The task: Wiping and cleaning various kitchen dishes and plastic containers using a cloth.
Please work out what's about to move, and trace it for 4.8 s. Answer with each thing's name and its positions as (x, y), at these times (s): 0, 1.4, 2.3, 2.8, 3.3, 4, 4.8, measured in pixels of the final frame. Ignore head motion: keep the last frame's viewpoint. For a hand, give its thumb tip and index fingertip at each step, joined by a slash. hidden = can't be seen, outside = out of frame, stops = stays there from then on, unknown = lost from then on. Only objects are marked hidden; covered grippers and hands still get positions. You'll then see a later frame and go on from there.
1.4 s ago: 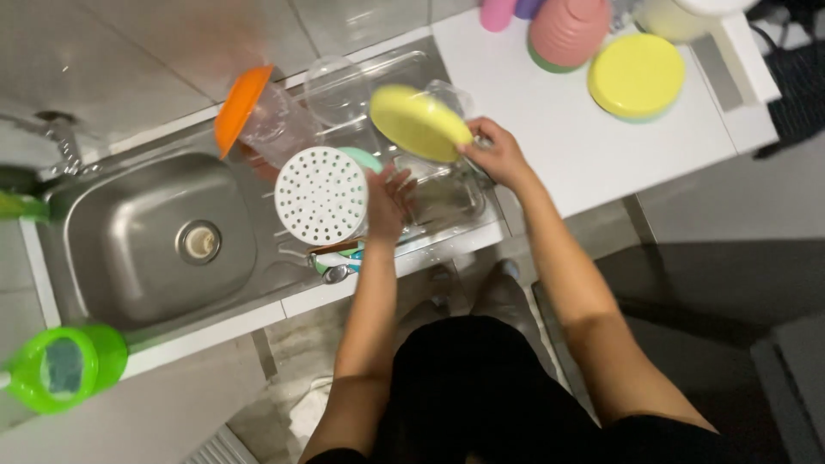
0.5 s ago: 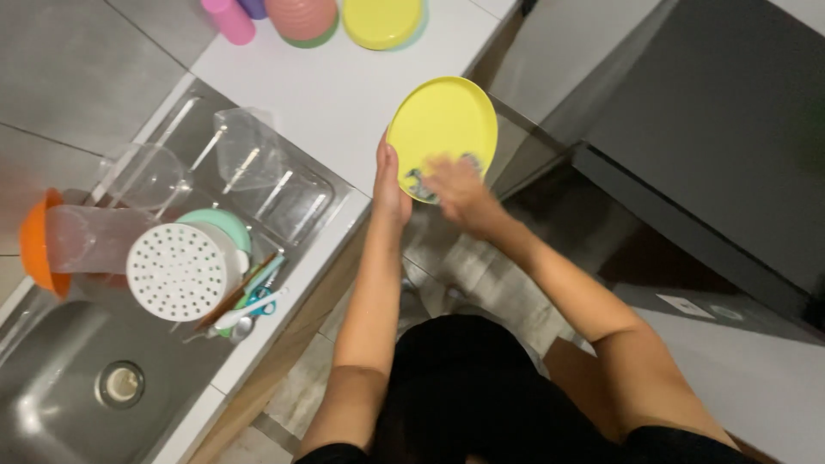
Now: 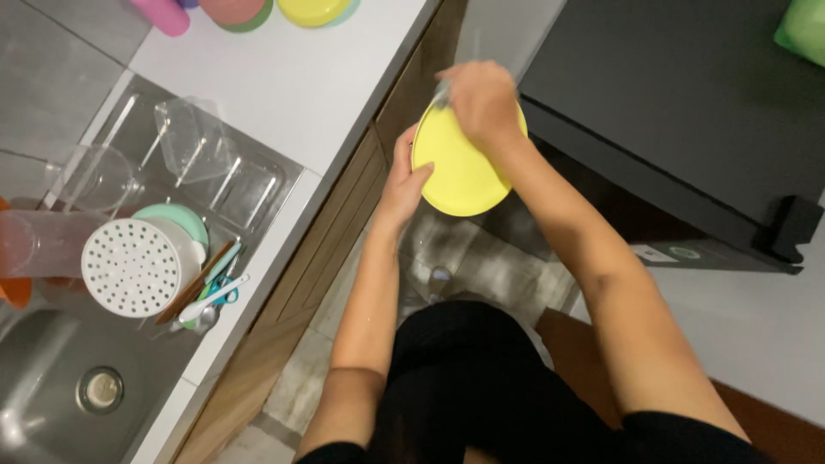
yellow plastic plate: (467, 157) (440, 104) (461, 152) (482, 151) (457, 132) (471, 155) (453, 147)
grey-green striped cloth: (442, 93) (435, 163) (515, 108) (516, 146) (501, 92) (440, 138) (473, 132)
left hand: (431, 162)/(424, 127) (380, 127)/(394, 110) (438, 165)/(434, 154) (469, 182)/(463, 162) (445, 166)/(437, 146) (459, 180)/(454, 156) (444, 187)/(443, 171)
right hand: (452, 86)/(444, 76) (449, 185)/(446, 160) (518, 127)/(520, 97) (526, 85)/(513, 103) (507, 100)/(501, 78) (454, 138)/(441, 125) (468, 80)/(461, 81)

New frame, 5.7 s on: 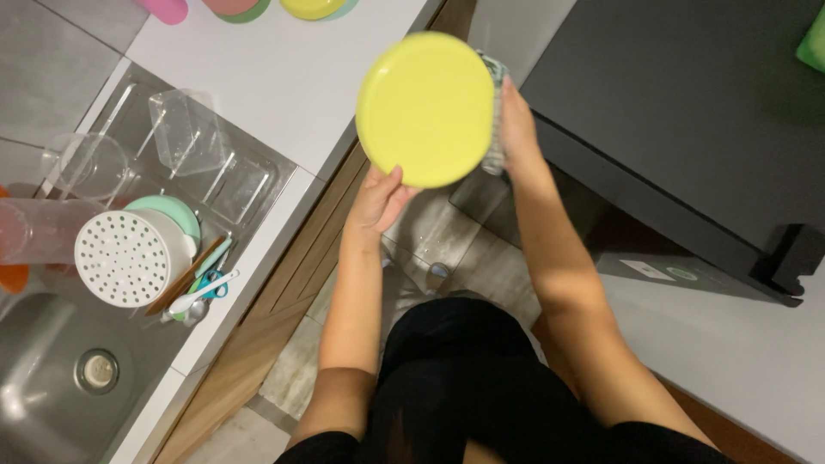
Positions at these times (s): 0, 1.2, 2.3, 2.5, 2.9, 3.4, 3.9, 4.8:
yellow plastic plate: (427, 111) (433, 141) (406, 146) (365, 111) (324, 111) (261, 79) outside outside
grey-green striped cloth: (495, 116) (453, 125) (420, 100) (400, 122) (310, 160) (310, 129) (351, 22) (355, 36)
left hand: (401, 167)/(406, 140) (373, 145)/(396, 127) (350, 147)/(364, 134) (307, 132)/(320, 114) (261, 125)/(269, 111) (215, 101)/(218, 99) (283, 37)/(300, 39) (290, 48)/(299, 52)
right hand: (509, 79)/(483, 78) (464, 163)/(449, 139) (425, 129)/(409, 106) (412, 151)/(400, 130) (326, 181)/(315, 170) (306, 123)/(289, 102) outside (328, 1)/(339, 9)

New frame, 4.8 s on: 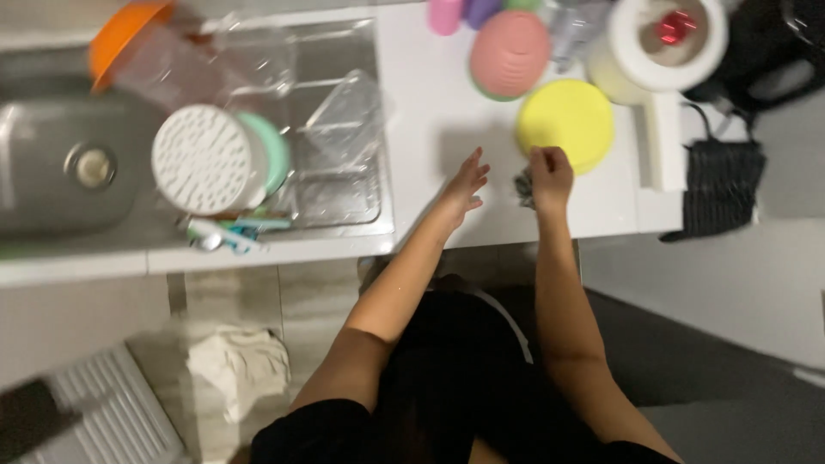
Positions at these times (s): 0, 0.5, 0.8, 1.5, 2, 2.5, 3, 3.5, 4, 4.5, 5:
grey-green striped cloth: (526, 188) (318, 155) (223, 199) (160, 81) (270, 167) (306, 179) (452, 305) (517, 335) (462, 348) (538, 385) (472, 418)
orange plastic bowl: (126, 39) (126, 39) (126, 39) (117, 55) (159, 113) (400, 177) (470, 243) (499, 303) (492, 305) (490, 330) (492, 321)
left hand: (474, 155)/(478, 150) (317, 171)/(336, 158) (180, 192)/(187, 167) (100, 225)/(129, 202) (71, 147)/(98, 121) (334, 191)/(352, 174) (395, 226)/(425, 218) (433, 281)/(458, 270) (415, 274)/(445, 262) (435, 263)/(451, 248) (443, 279)/(470, 276)
right hand: (538, 149)/(538, 158) (322, 163)/(314, 144) (220, 183)/(227, 180) (128, 46)/(137, 50) (250, 132)/(255, 121) (307, 206)/(292, 175) (483, 293)/(505, 268) (531, 341)/(562, 328) (449, 354)/(468, 340) (535, 380)/(546, 358) (464, 417)/(470, 390)

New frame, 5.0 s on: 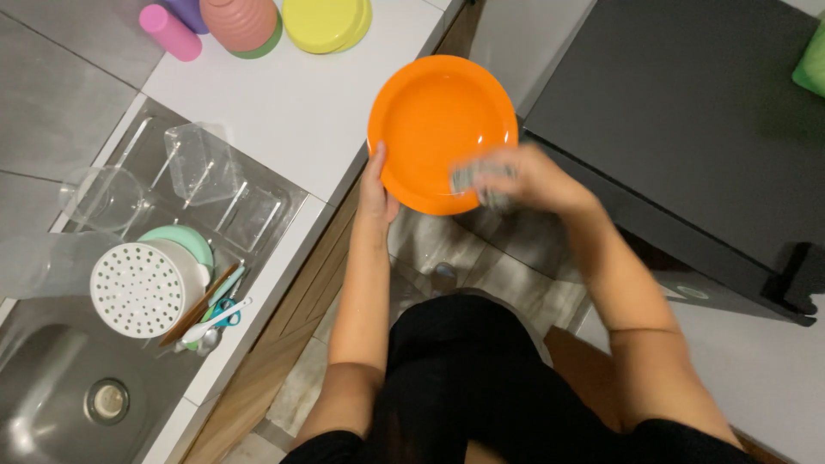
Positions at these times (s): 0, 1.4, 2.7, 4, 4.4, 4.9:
grey-green striped cloth: (483, 180) (419, 118) (354, 158) (368, 61) (383, 66) (376, 95)
orange plastic bowl: (442, 134) (482, 150) (313, 134) outside (334, 5) (325, 14)
left hand: (379, 144)/(399, 131) (436, 170)/(438, 140) (283, 164)/(296, 152) (312, 63)/(328, 72) (321, 58)/(333, 70) (320, 79)/(331, 80)
right hand: (477, 185)/(462, 167) (416, 138)/(420, 123) (354, 158)/(338, 134) (370, 17)/(361, 20) (373, 22)/(377, 37) (360, 58)/(367, 71)

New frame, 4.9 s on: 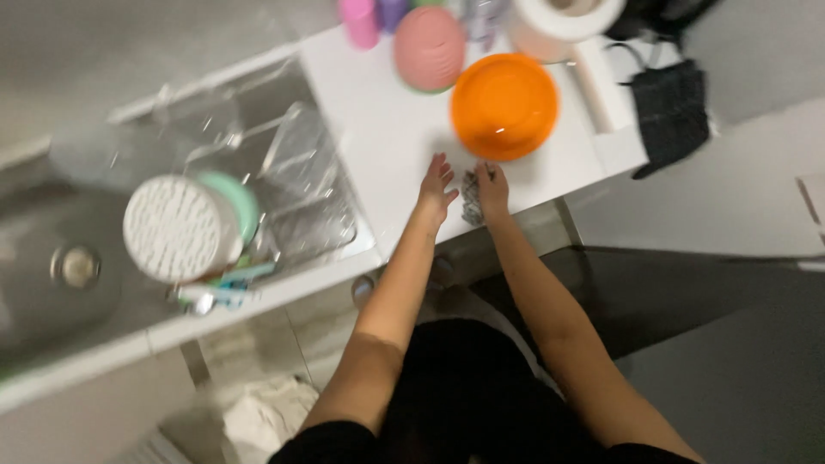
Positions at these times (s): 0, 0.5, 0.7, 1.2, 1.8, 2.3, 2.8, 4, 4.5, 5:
grey-green striped cloth: (473, 197) (291, 254) (255, 266) (239, 225) (254, 238) (181, 210) (325, 167) (463, 295) (425, 290) (415, 281)
white perforated steamer basket: (178, 228) (178, 228) (178, 228) (177, 243) (183, 217) (178, 224) (290, 225) (445, 266) (437, 293) (439, 285)
left hand: (435, 156)/(444, 155) (251, 235)/(275, 210) (209, 261)/(225, 232) (143, 279)/(138, 285) (136, 251)/(121, 243) (198, 246)/(164, 229) (284, 257)/(268, 242) (403, 248)/(426, 233) (387, 253)/(415, 242) (381, 251)/(411, 239)
right hand: (482, 162)/(480, 170) (285, 263)/(275, 245) (251, 266)/(244, 256) (209, 237)/(241, 219) (224, 219)/(245, 197) (176, 227)/(165, 196) (332, 160)/(316, 149) (451, 321)/(459, 287) (430, 295)/(439, 258) (404, 303)/(428, 268)

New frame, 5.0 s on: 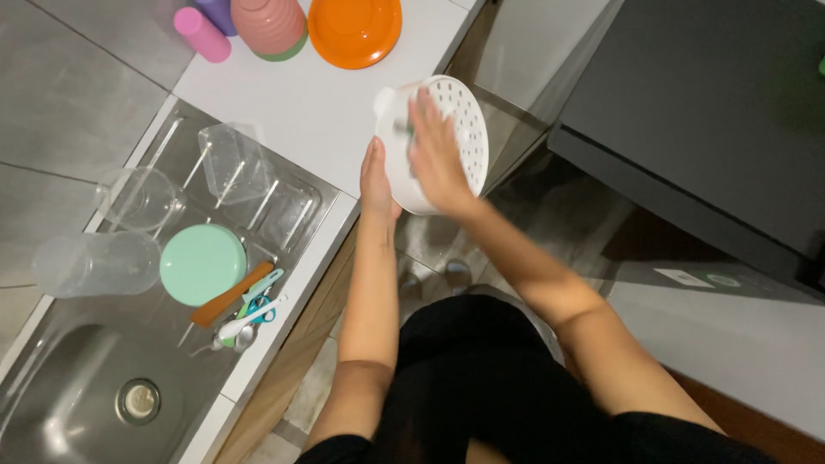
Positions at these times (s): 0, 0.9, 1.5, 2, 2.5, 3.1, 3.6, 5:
grey-green striped cloth: (406, 126) (402, 136) (484, 138) (434, 118) (473, 178) (478, 166) (427, 150) (432, 128)
white perforated steamer basket: (433, 144) (420, 180) (410, 124) (412, 128) (430, 113) (441, 127) (430, 135) (423, 104)
left hand: (368, 140)/(387, 125) (406, 165)/(417, 166) (330, 129)/(360, 97) (378, 145)/(393, 128) (360, 151)/(382, 129) (393, 146)/(389, 136) (371, 149)/(372, 138) (370, 131)/(360, 113)
right hand: (410, 153)/(409, 107) (418, 135)/(404, 133) (494, 128)/(478, 111) (399, 167)/(380, 140) (507, 123)/(479, 103) (431, 199)/(418, 191) (448, 158)/(439, 138) (424, 156)/(424, 135)

